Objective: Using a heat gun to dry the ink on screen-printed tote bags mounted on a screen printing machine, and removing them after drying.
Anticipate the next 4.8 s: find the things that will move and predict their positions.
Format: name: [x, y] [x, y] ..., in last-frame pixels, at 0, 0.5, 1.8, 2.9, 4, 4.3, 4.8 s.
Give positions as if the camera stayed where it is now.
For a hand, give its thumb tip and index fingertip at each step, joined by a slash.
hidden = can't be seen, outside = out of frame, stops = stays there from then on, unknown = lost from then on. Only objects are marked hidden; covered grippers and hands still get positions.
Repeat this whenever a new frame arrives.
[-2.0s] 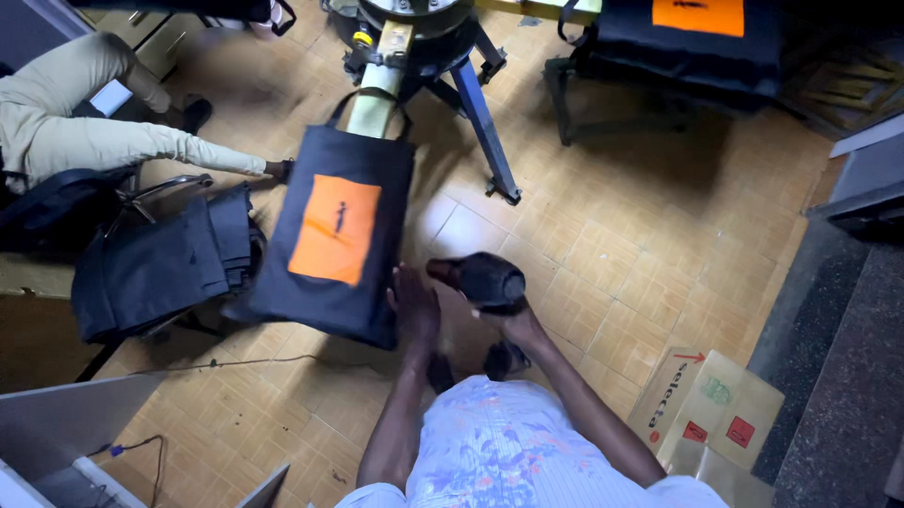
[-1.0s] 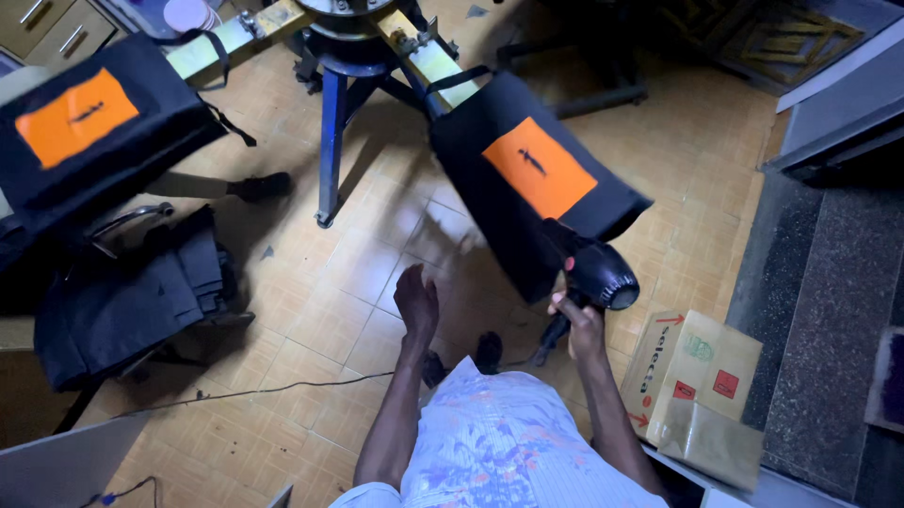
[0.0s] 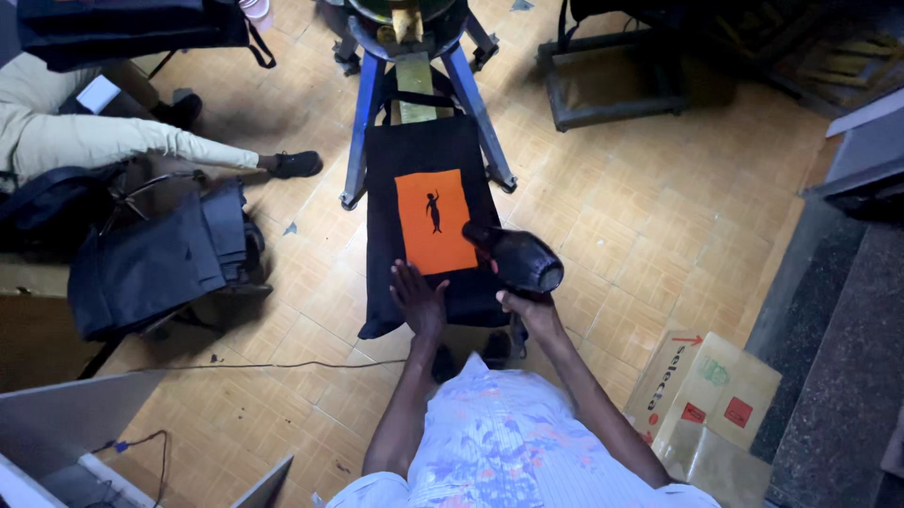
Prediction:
black hair dryer (heat gun): [521, 261] [504, 270] [518, 261] [500, 279] [500, 296] [510, 287] [506, 254]
left hand: [449, 279]/[410, 261] [450, 281]/[410, 263] [440, 279]/[403, 262] [396, 277]/[381, 277] [387, 279]/[381, 283] [397, 279]/[374, 276] [459, 269]/[434, 244]
right hand: [500, 297]/[505, 299] [490, 306]/[501, 309] [495, 296]/[504, 300] [475, 307]/[501, 289] [480, 328]/[505, 299] [477, 319]/[500, 290] [479, 283]/[486, 299]

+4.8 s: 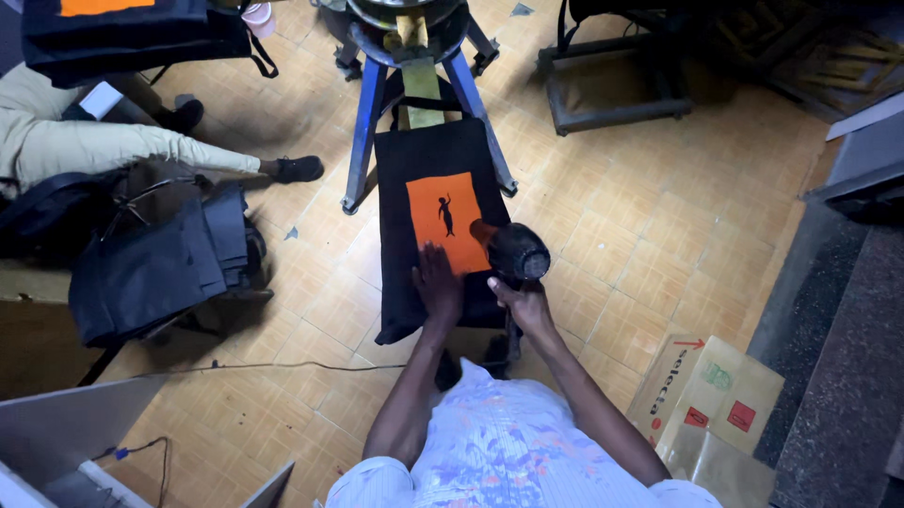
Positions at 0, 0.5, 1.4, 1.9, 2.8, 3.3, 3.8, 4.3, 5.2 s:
black hair dryer (heat gun): [514, 253] [502, 254] [503, 252] [504, 283] [512, 290] [495, 305] [512, 288] [531, 320] [563, 303]
black tote bag with orange print: [120, 25] [120, 25] [120, 25] [120, 25] [120, 25] [120, 25] outside hidden hidden
black tote bag with orange print: [446, 226] [446, 226] [446, 226] [446, 226] [446, 226] [422, 231] [338, 226] [232, 184] [126, 46]
black tote bag with orange print: [643, 11] [643, 11] [643, 11] [643, 11] [643, 11] [643, 11] [714, 1] [689, 85] [527, 213]
rotary screen printing carousel: [408, 17] [408, 17] [408, 17] [408, 17] [408, 17] [406, 0] outside outside outside
left hand: [466, 269]/[441, 245] [466, 264]/[433, 241] [458, 265]/[430, 244] [432, 267]/[401, 252] [387, 271]/[364, 268] [385, 277]/[353, 271] [432, 268]/[399, 250] [446, 257]/[437, 250] [466, 256]/[456, 241]
right hand: [487, 281]/[494, 298] [483, 279]/[492, 293] [483, 280]/[492, 289] [481, 315]/[502, 304] [469, 313]/[504, 293] [447, 321]/[471, 285] [481, 317]/[496, 302] [499, 335]/[515, 335] [515, 319]/[533, 307]

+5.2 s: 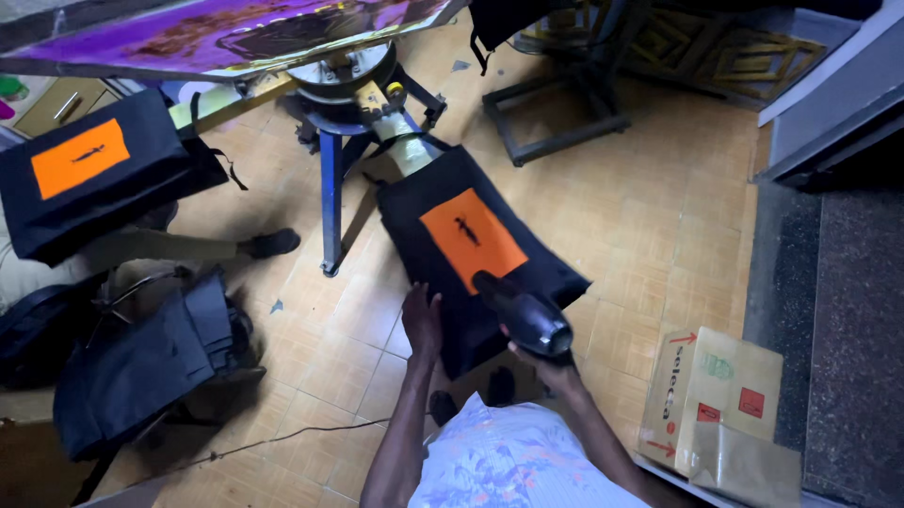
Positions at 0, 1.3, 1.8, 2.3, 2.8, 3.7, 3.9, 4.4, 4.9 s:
black hair dryer (heat gun): [531, 320] [483, 313] [477, 326] [476, 318] [453, 287] [428, 276] [443, 284] [460, 316] [462, 322]
black tote bag with orange print: [85, 164] [73, 121] stops
black tote bag with orange print: [473, 243] [381, 283] [381, 282] [380, 280] [382, 281] [382, 278] [398, 273] stops
black tote bag with orange print: [523, 17] [553, 18] stops
rotary screen printing carousel: [343, 73] [334, 83] [338, 79] [337, 79] [334, 81] [326, 82] [341, 71] stops
left hand: [438, 294]/[426, 282] [423, 318]/[387, 305] [421, 317]/[381, 305] [366, 325]/[331, 325] [337, 323]/[337, 340] [309, 339]/[335, 344] [315, 337]/[335, 343] [319, 333]/[335, 339] [344, 328]/[347, 339]
right hand: [487, 344]/[505, 330] [451, 341]/[468, 323] [459, 334]/[477, 317] [441, 354]/[454, 322] [436, 315]/[448, 303] [417, 303]/[434, 311] [429, 313]/[441, 313] [428, 345]/[446, 334] [441, 349]/[457, 339]

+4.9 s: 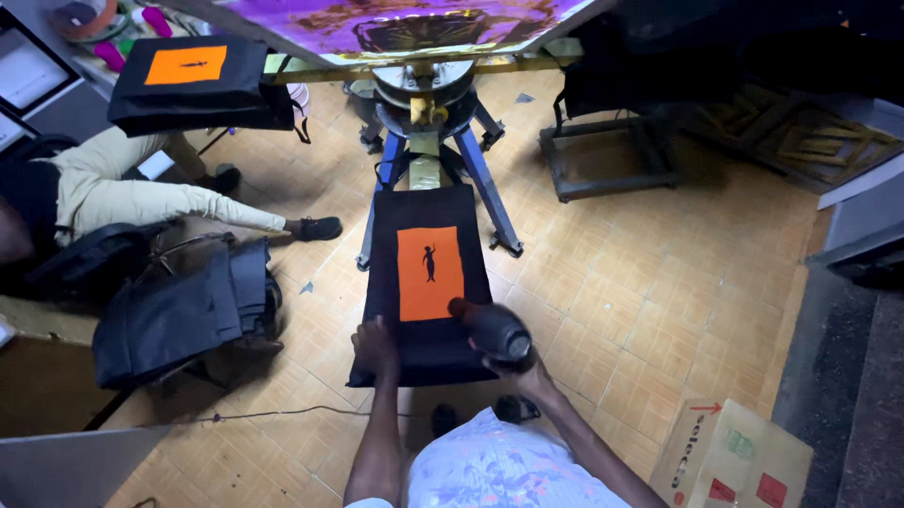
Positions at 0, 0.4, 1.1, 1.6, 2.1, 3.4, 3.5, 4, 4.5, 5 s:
black hair dryer (heat gun): [496, 332] [491, 338] [510, 329] [525, 308] [523, 305] [499, 316] [506, 310] [501, 308] [513, 308] [500, 324]
left hand: [377, 315]/[377, 328] [426, 328]/[417, 321] [468, 342]/[448, 320] [470, 338]/[444, 316] [467, 336]/[439, 316] [445, 332]/[429, 302] [449, 330]/[431, 301] [455, 327]/[430, 300] [449, 326]/[425, 301] [444, 325]/[422, 304]
right hand: [471, 352]/[487, 348] [474, 364]/[489, 350] [489, 348]/[506, 342] [501, 334]/[508, 347] [504, 326]/[516, 328] [468, 342]/[477, 352] [471, 329]/[474, 339] [480, 334]/[487, 343] [486, 330]/[490, 338] [478, 338]/[486, 341]

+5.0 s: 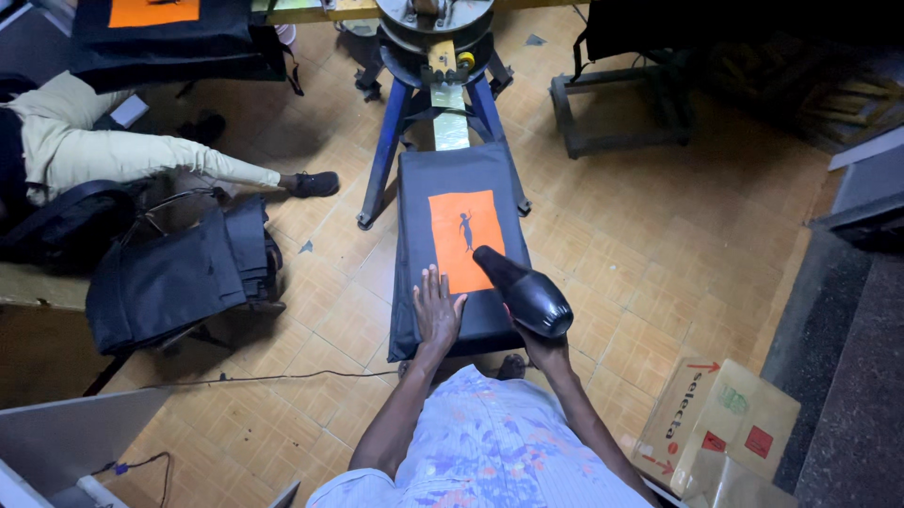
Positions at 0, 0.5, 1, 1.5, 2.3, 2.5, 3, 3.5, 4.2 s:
black hair dryer (heat gun): [531, 298] [534, 299] [542, 293] [546, 287] [538, 270] [537, 260] [535, 246] [526, 262] [533, 300]
left hand: [467, 296]/[444, 274] [462, 294]/[440, 273] [459, 292]/[437, 271] [458, 292]/[432, 269] [459, 292]/[426, 268] [458, 293]/[426, 268] [457, 292]/[428, 269] stops
right hand: [509, 312]/[516, 315] [540, 296]/[532, 295] [510, 309]/[521, 311] [516, 305]/[516, 320] [511, 293]/[515, 312] [510, 286]/[513, 307] [509, 270]/[513, 297] [504, 288]/[516, 312] [510, 327]/[518, 345]

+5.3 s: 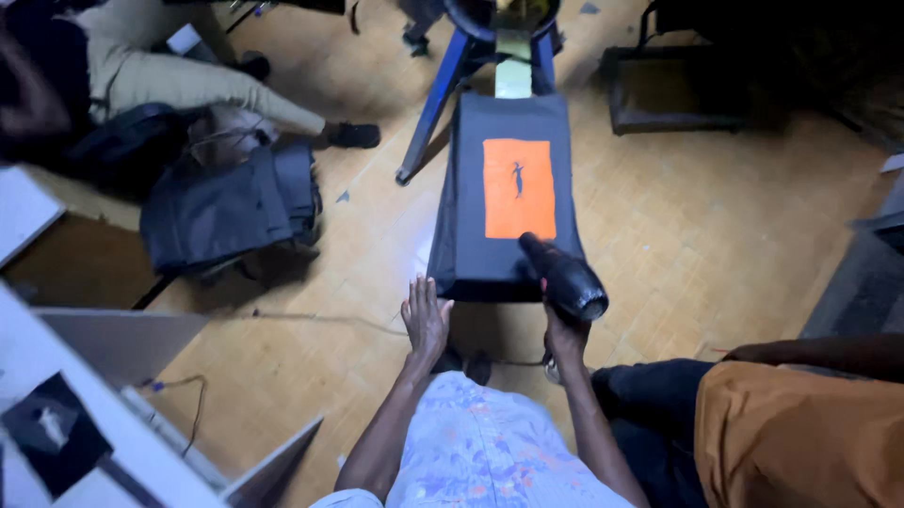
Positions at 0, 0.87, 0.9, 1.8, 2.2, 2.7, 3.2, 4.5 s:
black hair dryer (heat gun): [569, 282] [516, 289] [514, 294] [527, 329] [517, 342] [437, 355] [249, 369] [47, 447]
left hand: [453, 300]/[431, 278] [385, 287]/[365, 262] [383, 287]/[363, 262] [409, 330]/[395, 302] [415, 348]/[403, 322] [428, 414]/[427, 395] [303, 388]/[289, 370] [89, 393]/[74, 425]
right hand: [540, 289]/[552, 281] [476, 306]/[490, 306] [476, 307]/[492, 307] [496, 342]/[494, 335] [486, 352]/[496, 349] [409, 370]/[431, 355] [311, 434]/[320, 401] [341, 423]/[353, 405]

